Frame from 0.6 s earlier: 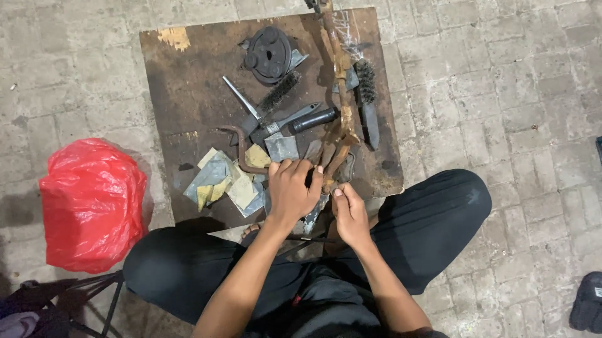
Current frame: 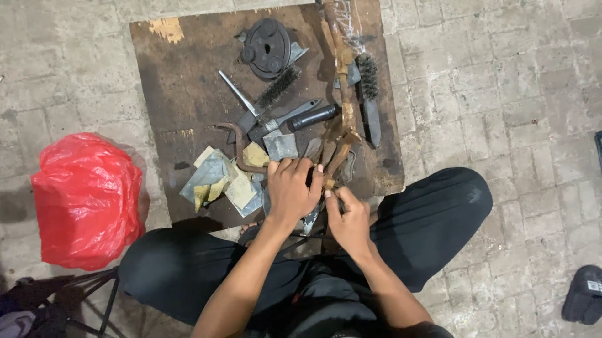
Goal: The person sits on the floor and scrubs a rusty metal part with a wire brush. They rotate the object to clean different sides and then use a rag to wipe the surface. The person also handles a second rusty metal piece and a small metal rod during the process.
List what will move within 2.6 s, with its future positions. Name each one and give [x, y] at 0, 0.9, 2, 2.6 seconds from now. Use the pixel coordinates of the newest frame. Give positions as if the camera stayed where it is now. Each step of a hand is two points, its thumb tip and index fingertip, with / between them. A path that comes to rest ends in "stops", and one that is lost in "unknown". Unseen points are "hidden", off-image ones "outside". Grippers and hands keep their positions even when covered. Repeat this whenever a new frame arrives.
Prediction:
left hand: [319, 162]/[311, 173] [322, 165]/[312, 170] [329, 171]/[311, 171] [323, 163]/[314, 163]
right hand: [330, 191]/[334, 211] [334, 179]/[335, 195] [324, 190]/[330, 173] [327, 186]/[329, 177]

